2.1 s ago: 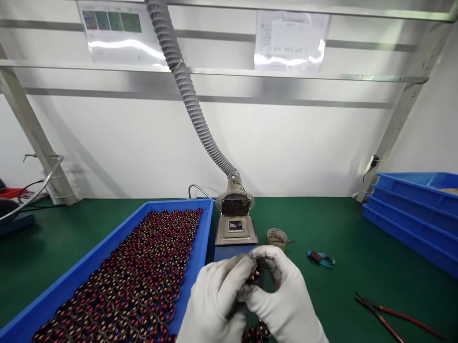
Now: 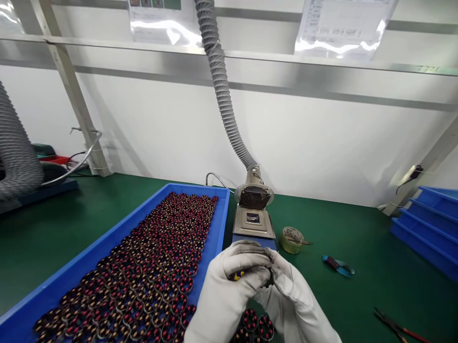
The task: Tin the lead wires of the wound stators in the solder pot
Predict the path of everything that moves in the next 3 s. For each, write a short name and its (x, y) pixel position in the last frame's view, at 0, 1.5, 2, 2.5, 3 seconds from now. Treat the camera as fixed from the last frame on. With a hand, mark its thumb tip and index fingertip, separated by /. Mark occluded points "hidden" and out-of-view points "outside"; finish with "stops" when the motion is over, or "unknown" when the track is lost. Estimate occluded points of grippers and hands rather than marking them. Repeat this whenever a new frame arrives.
left hand: (270, 273)/(272, 266) (260, 277)/(263, 276) (249, 263)/(247, 234) (247, 252)/(243, 237) (254, 258)/(248, 240)
right hand: (277, 269)/(267, 252) (285, 271)/(264, 255) (262, 280)/(276, 257) (263, 282)/(287, 278) (267, 286)/(277, 277)

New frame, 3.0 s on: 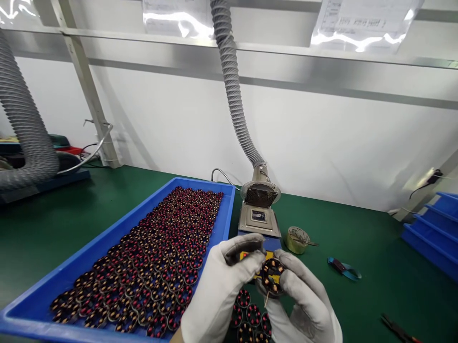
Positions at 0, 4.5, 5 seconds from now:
wound stator with copper coils: (273, 276) (261, 210) (263, 207)
right hand: (275, 284)/(288, 276) (269, 210)/(259, 209) (263, 208)/(264, 203)

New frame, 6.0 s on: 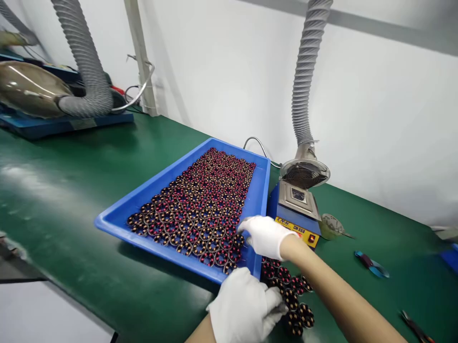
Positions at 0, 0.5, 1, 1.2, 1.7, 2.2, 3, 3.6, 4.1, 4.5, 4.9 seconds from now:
wound stator with copper coils: (240, 239) (289, 252) hidden hidden hidden hidden hidden hidden hidden hidden hidden
wound stator with copper coils: hidden (264, 258) (402, 260) (436, 262) (384, 252) (399, 266) (399, 255) (388, 254) (393, 251) (396, 260) (400, 261)
left hand: (279, 308)/(271, 304) (274, 288)/(276, 283) (365, 253)/(388, 256) (421, 275)/(419, 228) (365, 250)/(384, 238) (363, 256)/(386, 251) (349, 226)/(356, 222) (361, 228)/(367, 229) (359, 252)/(372, 222) (376, 239)/(381, 245) (376, 252)/(400, 261)
right hand: (252, 239)/(240, 236) (451, 342)/(441, 324) outside/(423, 233) outside/(414, 244) (420, 260)/(377, 233) outside (436, 271)/(377, 233) (414, 265)/(373, 234) (421, 256)/(384, 238) (412, 260)/(385, 241) (422, 266)/(389, 238)

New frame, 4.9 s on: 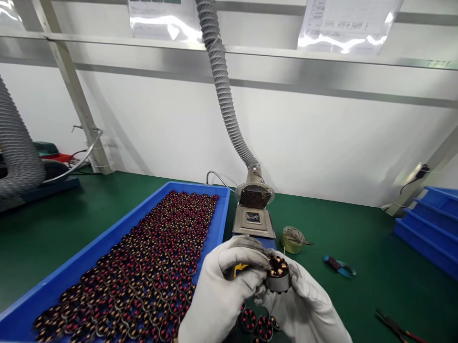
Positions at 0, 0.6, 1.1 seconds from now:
left hand: (264, 270)/(270, 274) (261, 268)/(263, 274) (241, 247)/(240, 240)
right hand: (290, 271)/(275, 250) (278, 276)/(280, 246) (277, 277)/(286, 273)

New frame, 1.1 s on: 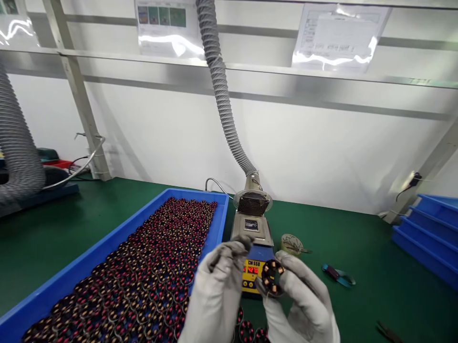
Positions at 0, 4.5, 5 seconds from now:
wound stator with copper coils: (273, 277) (257, 220) (257, 209)
right hand: (274, 284)/(281, 278) (265, 220)/(255, 220) (254, 207)/(255, 203)

